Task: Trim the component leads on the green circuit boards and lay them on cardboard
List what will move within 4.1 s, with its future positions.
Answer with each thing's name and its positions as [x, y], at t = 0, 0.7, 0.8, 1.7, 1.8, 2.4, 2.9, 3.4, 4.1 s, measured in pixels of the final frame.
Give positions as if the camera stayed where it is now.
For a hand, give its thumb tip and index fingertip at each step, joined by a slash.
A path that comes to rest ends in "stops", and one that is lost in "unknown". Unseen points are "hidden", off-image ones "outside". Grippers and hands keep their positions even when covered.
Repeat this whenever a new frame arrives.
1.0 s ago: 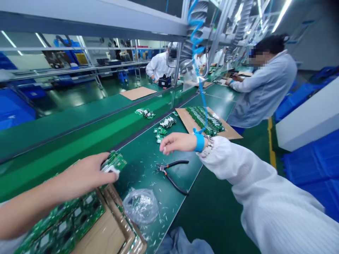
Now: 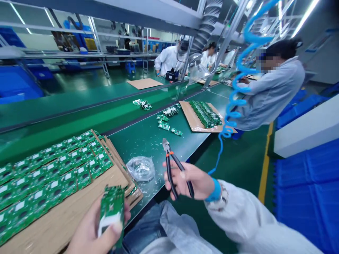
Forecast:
cutting pliers with black and orange handles: [174, 168] [158, 183] [157, 182] [168, 173] [168, 175] [162, 181] [162, 180] [163, 171] [160, 175]
stack of small green circuit boards: hidden [130, 198] [132, 198] [145, 198] [143, 198] [140, 204] [144, 200] [145, 199] [145, 205]
right hand: [178, 172]/[165, 164] [165, 186]/[157, 167] [164, 185]/[157, 166] [179, 183]/[166, 161] [178, 183]/[167, 162] [169, 183]/[163, 167] [169, 180]/[163, 169] [174, 176]/[164, 159] [168, 176]/[162, 164]

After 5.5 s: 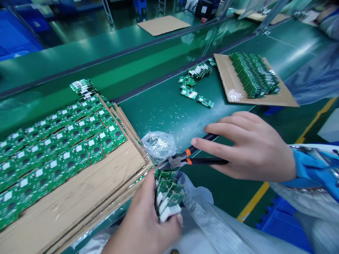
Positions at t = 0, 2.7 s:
cutting pliers with black and orange handles: [191, 157] [170, 201]
right hand: [204, 156]/[191, 144] [159, 180]/[154, 173]

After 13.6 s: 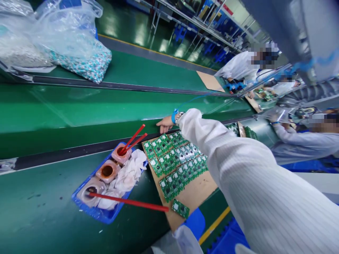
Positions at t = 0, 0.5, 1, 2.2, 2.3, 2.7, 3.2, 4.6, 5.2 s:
stack of small green circuit boards: hidden hidden outside outside outside [208, 236] [203, 242] [195, 245] [202, 241]
small green circuit board: hidden hidden hidden hidden hidden hidden [232, 246] [189, 208] [189, 208]
right hand: [155, 126]/[160, 133] [235, 142]/[232, 143] [245, 195]/[237, 190] outside outside [217, 251]/[209, 242] outside outside/[191, 224] [209, 244]/[190, 221]

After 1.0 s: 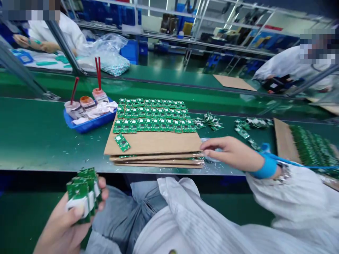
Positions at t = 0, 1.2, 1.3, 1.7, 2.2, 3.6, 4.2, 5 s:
stack of small green circuit boards: [84, 194] [85, 171] [91, 164] [119, 152] [111, 151] [105, 153] [110, 149] [92, 150]
small green circuit board: hidden hidden hidden hidden [124, 146] [124, 138] stops
left hand: [85, 203]/[92, 179] [95, 175]/[92, 163] [105, 165]/[95, 157] [128, 159]/[121, 148] [120, 155]/[117, 144] [118, 158]/[106, 146] [116, 149]/[114, 143] [102, 149]/[100, 150]
right hand: [201, 152]/[198, 152] [88, 174]/[96, 164] [81, 183]/[92, 167] [116, 158]/[119, 158] [117, 152]/[115, 156] [101, 150]/[114, 143] [109, 143]/[116, 142] [139, 142]/[139, 133]

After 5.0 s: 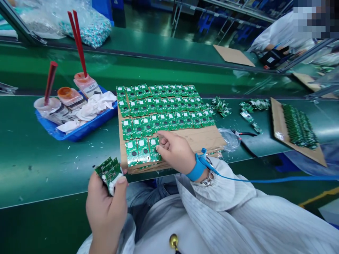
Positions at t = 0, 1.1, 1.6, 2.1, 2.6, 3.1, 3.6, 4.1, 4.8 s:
cutting pliers with black and orange handles: [244, 138] [244, 138] [239, 134] [279, 149] [281, 151] [271, 148] [261, 148] [259, 148] [248, 142]
stack of small green circuit boards: [110, 174] hidden hidden [238, 144] [254, 144] [251, 145] [245, 146] [250, 157] [234, 145]
right hand: [159, 147]/[155, 134] [234, 148]/[242, 132] [241, 147]/[241, 129] [291, 149]/[260, 148] [272, 157]/[274, 139] [265, 154]/[271, 136] [261, 152]/[260, 139] [266, 154]/[254, 152] [241, 154]/[232, 152]

